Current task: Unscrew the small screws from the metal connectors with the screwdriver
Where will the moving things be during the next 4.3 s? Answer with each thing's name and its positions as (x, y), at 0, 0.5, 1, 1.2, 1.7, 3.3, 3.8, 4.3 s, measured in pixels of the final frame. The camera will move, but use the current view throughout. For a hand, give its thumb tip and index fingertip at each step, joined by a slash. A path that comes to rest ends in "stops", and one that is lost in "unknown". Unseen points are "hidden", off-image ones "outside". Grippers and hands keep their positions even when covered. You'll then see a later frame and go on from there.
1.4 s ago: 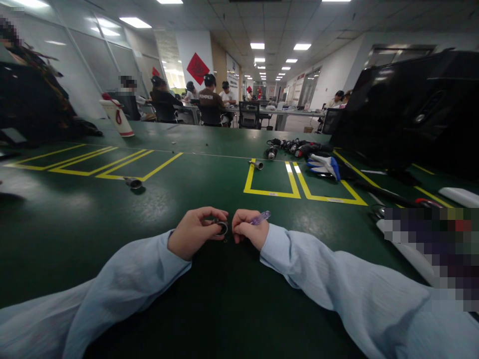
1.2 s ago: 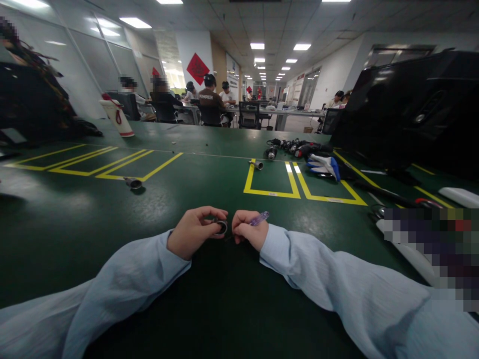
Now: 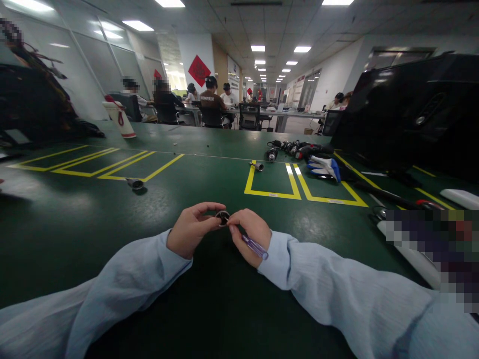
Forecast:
purple-handled screwdriver: (248, 241) (246, 245) (247, 247) (246, 247) (245, 250) (243, 247) (244, 274) (254, 288)
metal connector: (222, 218) (219, 221) (219, 221) (219, 222) (220, 221) (119, 189) stops
left hand: (226, 220)/(225, 208) (224, 219)/(226, 211) (225, 220)/(227, 211) (225, 220)/(227, 212) (224, 220)/(225, 211) (121, 189)/(108, 173) (194, 201)/(191, 178) unknown
right hand: (234, 228)/(227, 229) (231, 233)/(225, 233) (231, 234)/(225, 234) (231, 234)/(225, 235) (230, 235)/(225, 235) (229, 238)/(224, 239) (221, 260)/(213, 256) (230, 286)/(221, 273)

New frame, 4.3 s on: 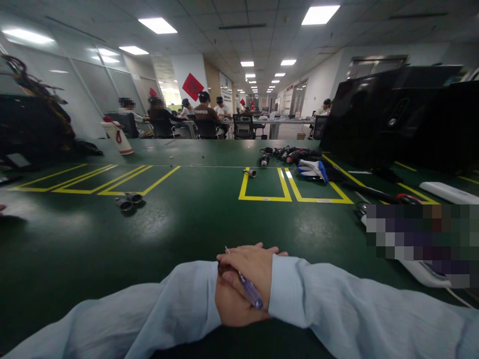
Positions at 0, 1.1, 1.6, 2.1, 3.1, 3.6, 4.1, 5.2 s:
purple-handled screwdriver: (245, 282) (264, 238) (299, 264) (318, 252) (311, 279) (309, 275) (308, 272) (309, 276)
metal connector: (124, 204) (128, 201) (178, 227) (262, 257) stops
right hand: (224, 283)/(215, 270) (246, 234)/(239, 237) (274, 251)/(262, 262) (296, 252)/(296, 250) (285, 272)/(282, 274) (281, 269)/(280, 267) stops

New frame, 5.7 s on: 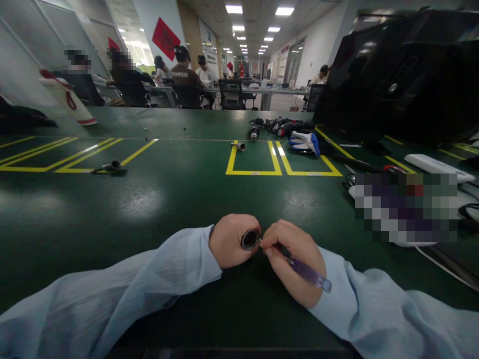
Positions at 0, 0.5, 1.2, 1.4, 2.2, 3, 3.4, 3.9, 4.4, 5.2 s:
purple-handled screwdriver: (295, 263) (292, 233) (294, 235) (297, 247) (299, 242) (303, 252) (302, 246) (304, 247) (297, 252) (296, 258)
metal connector: (250, 240) (246, 236) (245, 233) (247, 238) (250, 239) (251, 245) (246, 241) (241, 230) (239, 226) (236, 224)
left hand: (259, 244)/(257, 246) (258, 240)/(254, 243) (259, 237)/(253, 241) (261, 243)/(255, 245) (256, 241)/(255, 242) (256, 245)/(256, 248) (257, 241)/(253, 247) (258, 233)/(252, 235) (259, 230)/(250, 231) (259, 228)/(248, 229)
right hand: (273, 250)/(266, 256) (272, 235)/(269, 236) (272, 236)/(269, 236) (271, 242)/(266, 247) (273, 239)/(269, 244) (276, 247)/(270, 259) (276, 242)/(272, 249) (280, 241)/(274, 246) (273, 244)/(265, 250) (273, 252)/(261, 257)

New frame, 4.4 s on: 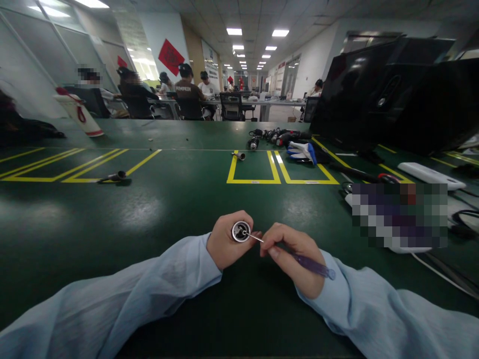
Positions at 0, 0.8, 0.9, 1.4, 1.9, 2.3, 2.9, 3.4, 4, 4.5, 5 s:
purple-handled screwdriver: (295, 256) (294, 262) (296, 263) (290, 265) (297, 264) (293, 262) (292, 261) (292, 247) (281, 246) (285, 249) (297, 249)
metal connector: (241, 231) (239, 230) (238, 229) (239, 230) (237, 219) (250, 169) (265, 174) (252, 171) stops
metal connector: (117, 177) (117, 177) (117, 177) (117, 177) (117, 177) (117, 177) (117, 177) (117, 177) (118, 174) (191, 196) (228, 211)
left hand: (259, 237)/(251, 237) (259, 235)/(249, 236) (259, 234)/(249, 234) (257, 235)/(250, 237) (258, 220)/(246, 220) (257, 171)/(256, 166) (269, 178)/(270, 171) (222, 189)/(220, 175) (138, 173)/(127, 178) (211, 197)/(200, 196) (239, 225)/(239, 210)
right hand: (273, 249)/(265, 255) (272, 257)/(261, 261) (275, 255)/(263, 261) (268, 257)/(257, 260) (277, 254)/(265, 258) (274, 254)/(262, 254) (273, 253)/(262, 254) (272, 238)/(263, 241) (264, 241)/(256, 245) (266, 241)/(258, 244) (273, 241)/(266, 244)

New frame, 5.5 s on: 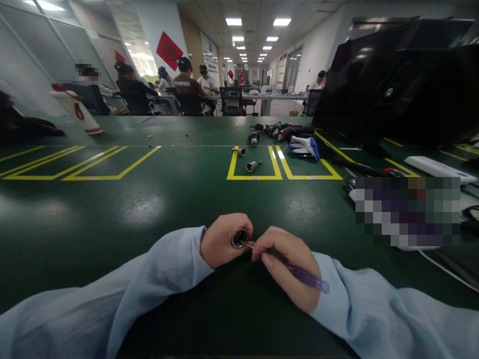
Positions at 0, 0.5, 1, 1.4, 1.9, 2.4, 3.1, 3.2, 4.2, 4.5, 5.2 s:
purple-handled screwdriver: (290, 267) (288, 248) (284, 258) (289, 243) (287, 243) (288, 260) (288, 250) (285, 243) (285, 244) (291, 257) (287, 242)
metal connector: (239, 237) (240, 243) (239, 242) (240, 244) stops
left hand: (254, 244)/(247, 241) (252, 245)/(248, 246) (251, 244)/(248, 245) (253, 246)/(250, 245) (252, 248)/(250, 251) stops
right hand: (267, 257)/(255, 261) (261, 247)/(258, 251) (259, 252)/(255, 254) (263, 243)/(259, 248) (263, 244)/(259, 249) (264, 254)/(258, 260) (262, 249)/(257, 255) (261, 244)/(257, 248) (261, 244)/(258, 249) (265, 250)/(259, 257) (263, 244)/(260, 248)

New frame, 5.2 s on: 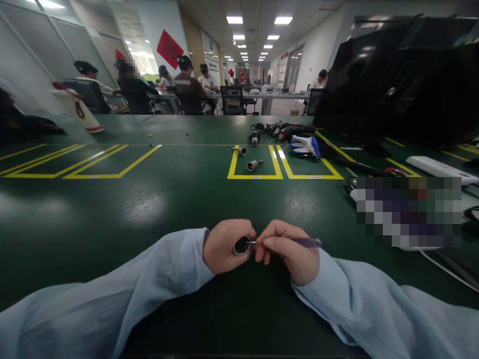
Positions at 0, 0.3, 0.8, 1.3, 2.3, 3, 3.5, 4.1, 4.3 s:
purple-handled screwdriver: (288, 241) (286, 241) (295, 227) (286, 228) (284, 230) (275, 237) (278, 234) stops
metal connector: (241, 245) (240, 244) (227, 225) (234, 195) (241, 161) (241, 161) (239, 167) (234, 219) (234, 219)
left hand: (252, 247)/(249, 250) (252, 246)/(248, 249) (248, 225)/(241, 226) unknown
right hand: (263, 243)/(261, 247) (262, 244)/(260, 249) (283, 223)/(281, 227) (273, 225)/(270, 228) (271, 228)/(267, 232) (262, 234)/(260, 240) (265, 232)/(263, 237) stops

